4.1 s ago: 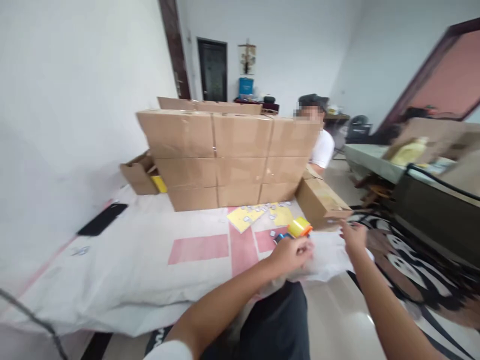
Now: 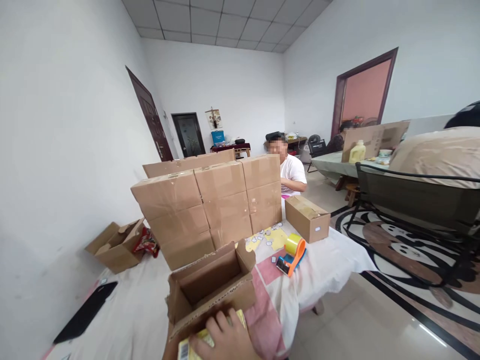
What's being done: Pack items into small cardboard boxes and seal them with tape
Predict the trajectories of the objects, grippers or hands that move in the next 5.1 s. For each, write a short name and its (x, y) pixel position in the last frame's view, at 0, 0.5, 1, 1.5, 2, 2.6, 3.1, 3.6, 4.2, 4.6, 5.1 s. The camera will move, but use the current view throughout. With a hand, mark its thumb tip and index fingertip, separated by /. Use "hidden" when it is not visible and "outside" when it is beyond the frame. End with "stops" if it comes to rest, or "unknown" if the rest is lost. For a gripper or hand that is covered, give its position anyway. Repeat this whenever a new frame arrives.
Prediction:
small cardboard box: hidden hidden hidden (220, 294) (220, 290) (226, 272) (228, 273) (233, 268) (237, 276) stops
yellow product box: (210, 338) (213, 348) (195, 279) (226, 264) (224, 273) (232, 261) (232, 261) (232, 261) hidden hidden hidden
right hand: (197, 345)/(192, 328) outside/(192, 347) (232, 298)/(230, 243) (231, 270)/(220, 260) (228, 283)/(219, 272) (259, 257)/(253, 243) (257, 252)/(258, 244) (262, 254)/(259, 243) (267, 249)/(254, 244) (259, 252)/(248, 248) (256, 251)/(253, 238)

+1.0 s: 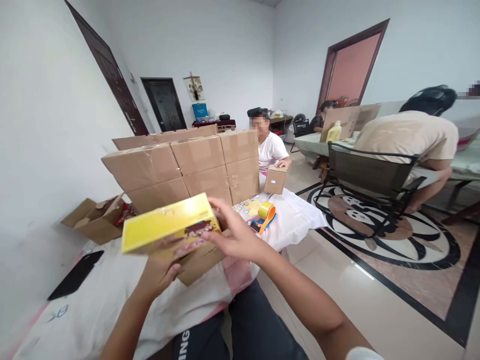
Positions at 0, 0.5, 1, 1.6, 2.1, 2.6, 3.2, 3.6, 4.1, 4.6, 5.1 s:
small cardboard box: hidden (200, 249) (199, 246) (205, 233) (206, 234) (212, 230) (215, 235) stops
yellow product box: (171, 228) (205, 227) (205, 236) (211, 226) (211, 226) (211, 226) hidden hidden hidden hidden hidden
right hand: (202, 238)/(200, 200) (209, 231)/(199, 224) (208, 242)/(199, 235) (233, 220)/(229, 210) (232, 217)/(234, 211) (237, 219)/(235, 211) (239, 213)/(230, 211) (234, 217)/(225, 215) (232, 217)/(230, 207) (264, 203)/(267, 202) (264, 209)/(265, 210)

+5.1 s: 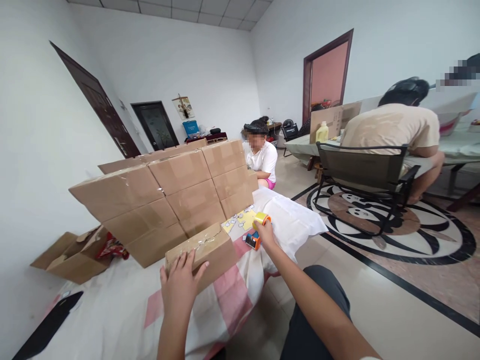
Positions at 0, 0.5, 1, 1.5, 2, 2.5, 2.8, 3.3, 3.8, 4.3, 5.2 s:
orange and blue tape dispenser: (258, 231) (257, 230) (258, 233) (252, 237) (246, 246) (247, 245) (247, 244) (246, 245) (245, 248) stops
left hand: (203, 262)/(193, 249) (201, 263)/(193, 251) (201, 263)/(193, 251) (201, 263)/(192, 250) (199, 264)/(191, 247) (202, 264)/(193, 247) (202, 264)/(194, 248) (202, 264)/(194, 249) (201, 264)/(195, 251) (201, 263)/(195, 250) (226, 266)/(230, 261)
right hand: (256, 220)/(259, 221) (254, 222)/(256, 223) (254, 223)/(254, 221) (247, 227)/(248, 225) (240, 236)/(242, 233) (244, 233)/(243, 235) (242, 232)/(241, 234) (241, 233)/(240, 234) (242, 233)/(240, 235) (239, 238)/(240, 239) (246, 233)/(243, 240)

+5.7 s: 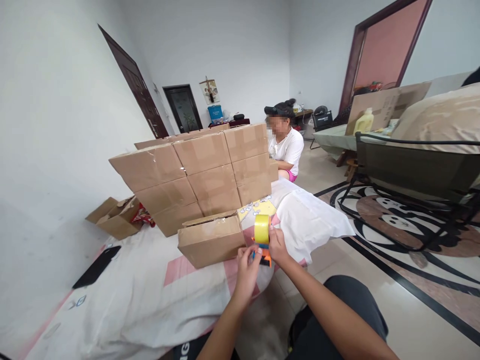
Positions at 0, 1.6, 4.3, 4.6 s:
orange and blue tape dispenser: (263, 239) (273, 235) hidden (276, 239)
left hand: (260, 249)/(260, 249) (268, 254)/(268, 267) (271, 260)/(268, 270) (270, 261)/(267, 271)
right hand: (271, 226)/(268, 240) (283, 212)/(279, 224) unknown

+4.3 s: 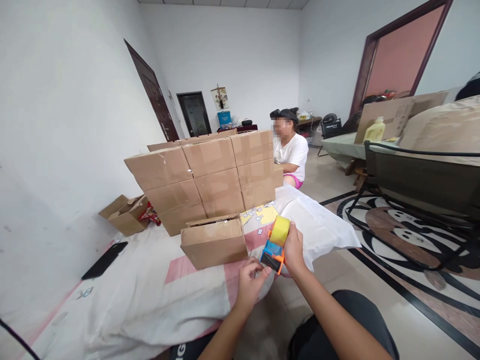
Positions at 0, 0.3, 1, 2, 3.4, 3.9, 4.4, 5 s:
orange and blue tape dispenser: hidden (276, 245) (271, 241) (270, 241) hidden (276, 237) (269, 234) (263, 227)
left hand: (270, 266)/(267, 276) (270, 267)/(266, 277) (267, 266)/(262, 275) (266, 269)/(261, 276) (238, 318)/(242, 320) unknown

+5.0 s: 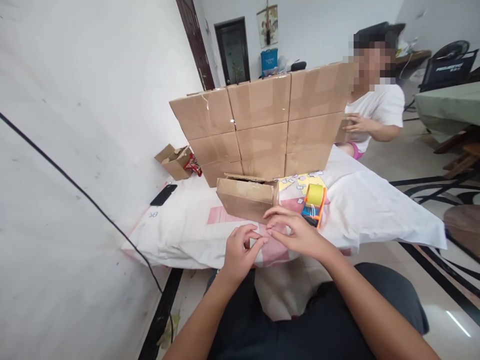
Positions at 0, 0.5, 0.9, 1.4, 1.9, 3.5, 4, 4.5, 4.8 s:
small cardboard box: (247, 197) (248, 199) (251, 195) (250, 195) (248, 193) (396, 165) (353, 156) (340, 155) (340, 155)
left hand: (264, 238)/(256, 229) (262, 204)/(253, 177) (269, 200)/(259, 184) (262, 198)/(264, 202) (250, 197)/(251, 194) (260, 195)/(258, 194) (274, 194)/(274, 194) (202, 189)/(207, 191) (171, 178)/(152, 177)
right hand: (269, 231)/(267, 231) (273, 190)/(277, 196) (248, 175)/(255, 180) (243, 177)/(247, 179) (241, 179)/(246, 180) (383, 199)/(459, 184) (349, 179)/(379, 156) (322, 151)/(331, 143) (209, 183)/(211, 184)

